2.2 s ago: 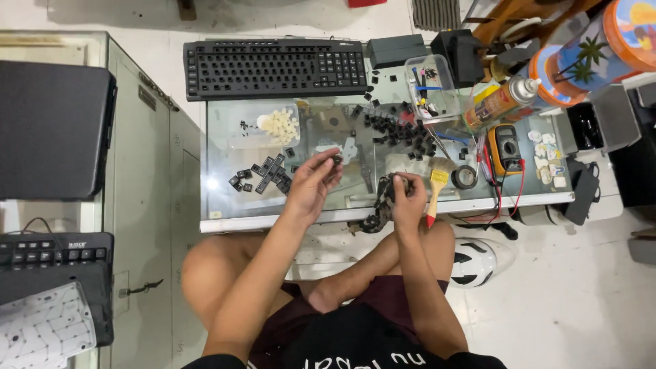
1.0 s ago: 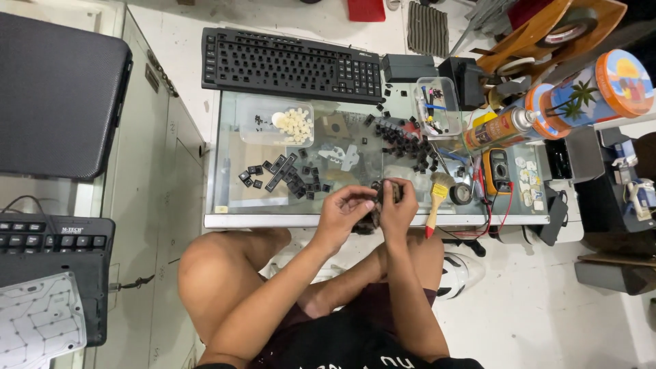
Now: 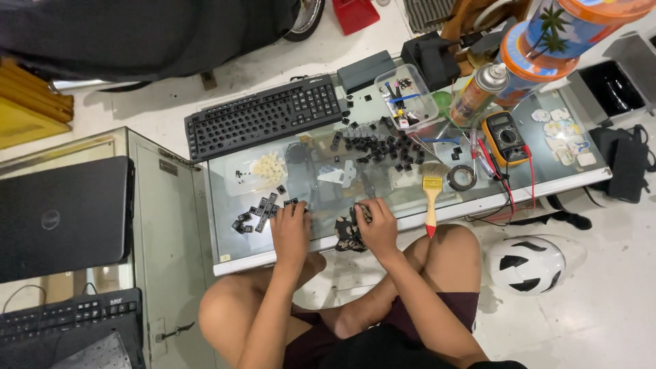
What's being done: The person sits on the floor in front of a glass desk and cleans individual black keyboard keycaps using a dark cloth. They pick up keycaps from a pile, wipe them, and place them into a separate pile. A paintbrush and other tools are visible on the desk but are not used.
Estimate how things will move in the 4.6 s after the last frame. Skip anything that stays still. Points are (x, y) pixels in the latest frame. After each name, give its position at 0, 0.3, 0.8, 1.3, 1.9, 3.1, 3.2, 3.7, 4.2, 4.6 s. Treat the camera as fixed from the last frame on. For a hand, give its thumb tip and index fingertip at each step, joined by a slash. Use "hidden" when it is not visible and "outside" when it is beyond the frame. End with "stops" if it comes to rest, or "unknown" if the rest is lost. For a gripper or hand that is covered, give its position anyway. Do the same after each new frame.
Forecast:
dark patterned cloth: (350, 231) (352, 230) (350, 233) (352, 237) (354, 231) (367, 231) (368, 232) (366, 227) stops
small black keycap: hidden hidden hidden (334, 168) (344, 212) (339, 217) (334, 219) hidden hidden hidden
left hand: (306, 214)/(305, 205) (301, 213)/(302, 207) (328, 185)/(323, 178) (339, 171)/(335, 167) (344, 213)/(342, 205) (340, 216)/(339, 209) (337, 217)/(335, 211) (318, 215)/(318, 211) (351, 153)/(352, 146) (342, 171)/(342, 167)
right hand: (358, 205)/(360, 204) (360, 205)/(362, 205) (360, 208)/(363, 208) (362, 211)/(363, 211) (374, 202)/(374, 199) (389, 197)/(391, 197) (385, 199)/(386, 198) stops

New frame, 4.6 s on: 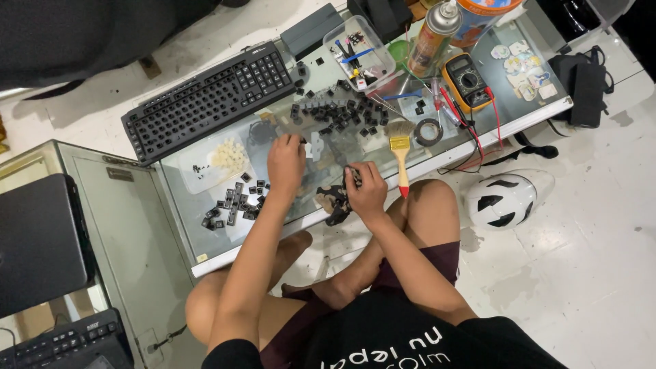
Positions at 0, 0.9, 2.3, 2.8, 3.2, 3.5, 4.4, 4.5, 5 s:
dark patterned cloth: (335, 201) (326, 189) (343, 196) (342, 195) (341, 191) (331, 191) (314, 199) stops
small black keycap: (302, 140) (313, 167) hidden hidden hidden hidden hidden hidden hidden
small black keycap: hidden hidden hidden (325, 130) (295, 149) (300, 169) (308, 173) stops
left hand: (301, 147)/(300, 143) (311, 169)/(319, 167) (311, 158)/(302, 154) (327, 131)/(326, 127) (297, 153)/(294, 145) (304, 172)/(295, 161) (308, 177)/(305, 169) (307, 177)/(304, 170) (309, 182)/(308, 175)
right hand: (348, 167)/(350, 167) (319, 158)/(316, 156) (352, 156)/(351, 157) (355, 155)/(354, 157) (354, 150)/(353, 152) (337, 156)/(341, 154) (310, 165)/(312, 163) stops

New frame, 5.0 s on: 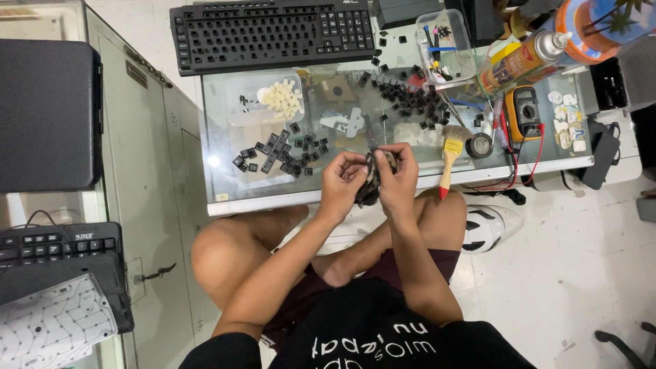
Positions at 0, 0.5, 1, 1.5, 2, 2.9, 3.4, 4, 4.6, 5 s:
dark patterned cloth: (369, 183) (368, 182) (389, 185) (389, 187) (385, 184) (401, 181) (398, 181) (359, 174) (355, 170) (386, 179)
wide black keycap: (364, 79) (364, 79) (364, 79) (364, 79) (364, 79) (375, 86) (361, 154) (354, 158) (349, 159) (354, 168)
left hand: (365, 166)/(364, 158) (365, 166)/(366, 161) (322, 159)/(323, 149) (379, 135)/(386, 126) (380, 173)/(380, 168) (371, 92)/(372, 84) (358, 157)/(358, 152) (354, 163)/(355, 156) (350, 162)/(351, 156) (363, 170)/(357, 165)
right hand: (377, 150)/(381, 148) (378, 152)/(381, 151) (421, 154)/(423, 156) (421, 156)/(421, 157) (396, 151)/(395, 152) (432, 153)/(429, 153) (427, 150)/(424, 150) (369, 151)/(367, 151) (358, 154)/(358, 155) (408, 153)/(408, 153)

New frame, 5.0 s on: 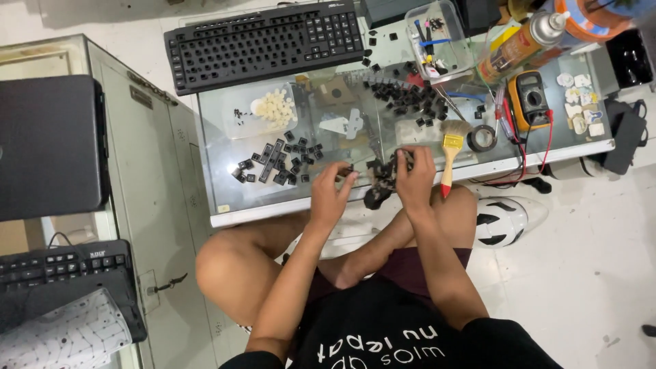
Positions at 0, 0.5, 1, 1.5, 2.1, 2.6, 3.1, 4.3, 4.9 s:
dark patterned cloth: (381, 179) (391, 184) (392, 188) (384, 174) (403, 161) (398, 160) (397, 161) (394, 161) (382, 162)
wide black keycap: (345, 171) hidden hidden hidden hidden hidden hidden (320, 148) (320, 148)
small black keycap: hidden hidden hidden (367, 102) (366, 81) (344, 58) (355, 63) hidden hidden
left hand: (355, 172)/(349, 167) (353, 155)/(347, 146) (383, 102)/(381, 97) (362, 102)/(366, 95) (359, 84)/(369, 69) (341, 71)/(342, 50) (345, 69)/(345, 49) (304, 127)/(309, 128) (368, 96)/(370, 86)
right hand: (402, 151)/(403, 150) (417, 153)/(417, 152) (417, 157)/(416, 154) (416, 138)/(416, 137) (435, 124)/(434, 122) (428, 126)/(427, 123) (437, 128)/(437, 123) (409, 128)/(410, 129) (400, 131)/(400, 131)

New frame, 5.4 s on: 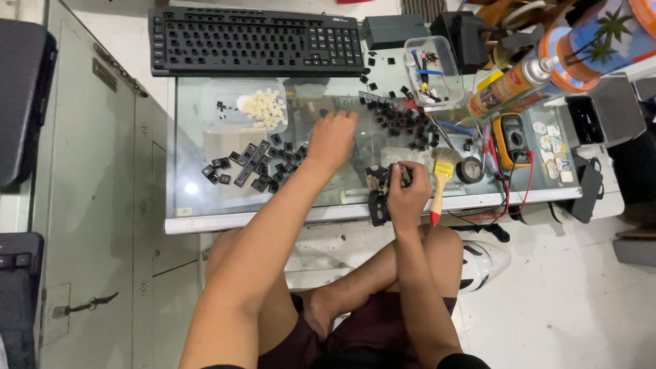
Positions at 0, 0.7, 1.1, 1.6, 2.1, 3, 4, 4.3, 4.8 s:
small black keycap: hidden (360, 104) (358, 113) (353, 116) (354, 115) (351, 116) stops
left hand: (347, 138)/(351, 124) (353, 108)/(363, 97) (354, 117)/(357, 109) (347, 118)/(352, 111) (348, 119)/(350, 112) (351, 120)/(348, 117) stops

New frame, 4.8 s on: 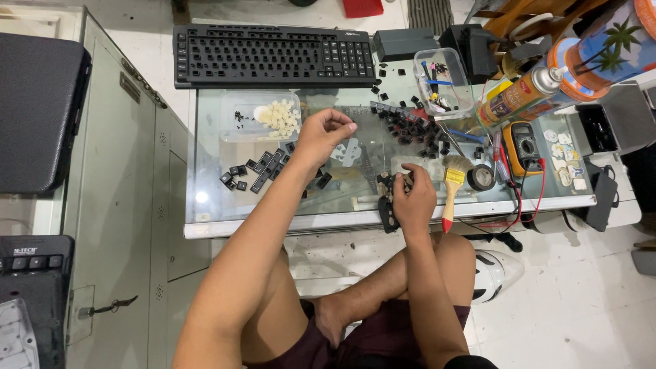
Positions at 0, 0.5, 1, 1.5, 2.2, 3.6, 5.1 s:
dark patterned cloth: (387, 200) (388, 200) (388, 200) (385, 200) (373, 203) (411, 198) (373, 210)
small black keycap: (354, 124) (353, 123) (352, 124) (350, 126) (288, 156) hidden hidden
left hand: (355, 127)/(352, 123) (355, 128)/(351, 124) (353, 128)/(351, 124) (352, 132)/(350, 127) (275, 164)/(281, 160) (386, 144)/(387, 136) (292, 156)/(295, 151)
right hand: (403, 173)/(403, 168) (401, 174)/(400, 172) (404, 175)/(404, 171) (402, 173)/(401, 173) (390, 178)/(388, 179) (449, 168)/(445, 163) (390, 172)/(388, 175)

